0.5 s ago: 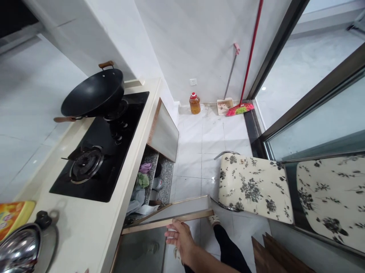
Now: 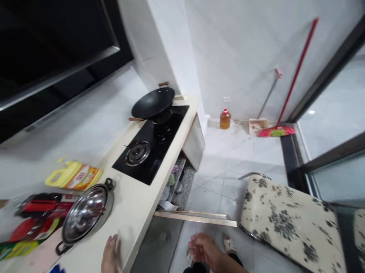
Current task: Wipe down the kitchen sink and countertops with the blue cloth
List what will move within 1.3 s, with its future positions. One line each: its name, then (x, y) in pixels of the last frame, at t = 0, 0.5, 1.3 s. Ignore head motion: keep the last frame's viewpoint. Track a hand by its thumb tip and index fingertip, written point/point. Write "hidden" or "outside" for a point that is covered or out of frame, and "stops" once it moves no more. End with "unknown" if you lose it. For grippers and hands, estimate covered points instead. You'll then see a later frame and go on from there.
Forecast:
stainless steel bowl: (86, 212) (86, 212) (91, 220)
left hand: (116, 242)/(119, 231) (64, 261)/(64, 264) (80, 256)/(87, 250)
right hand: (196, 239)/(194, 239) (131, 215)/(139, 217) (108, 197)/(114, 192)

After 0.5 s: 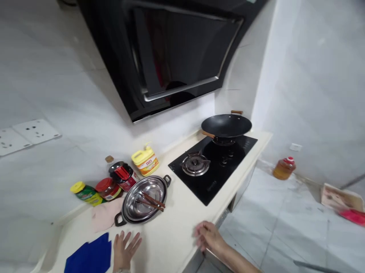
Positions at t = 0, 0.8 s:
left hand: (127, 229)/(121, 230) (137, 233)/(138, 229)
right hand: (195, 224)/(196, 230) (163, 187)/(167, 186)

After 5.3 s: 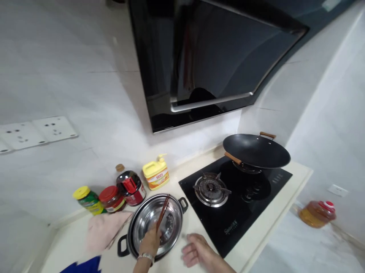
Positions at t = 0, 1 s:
stainless steel bowl: (158, 224) (167, 208)
bunch of brown chopsticks: (162, 215) (132, 242)
left hand: (156, 231)/(156, 223) (130, 259)/(135, 253)
right hand: (188, 233)/(187, 238) (178, 216)/(182, 217)

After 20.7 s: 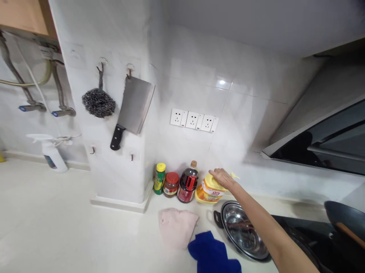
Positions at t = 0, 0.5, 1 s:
yellow dish soap jug: (210, 189) (206, 196) (149, 249)
right hand: (216, 176)/(212, 176) (210, 181)/(205, 184) (161, 213)/(157, 216)

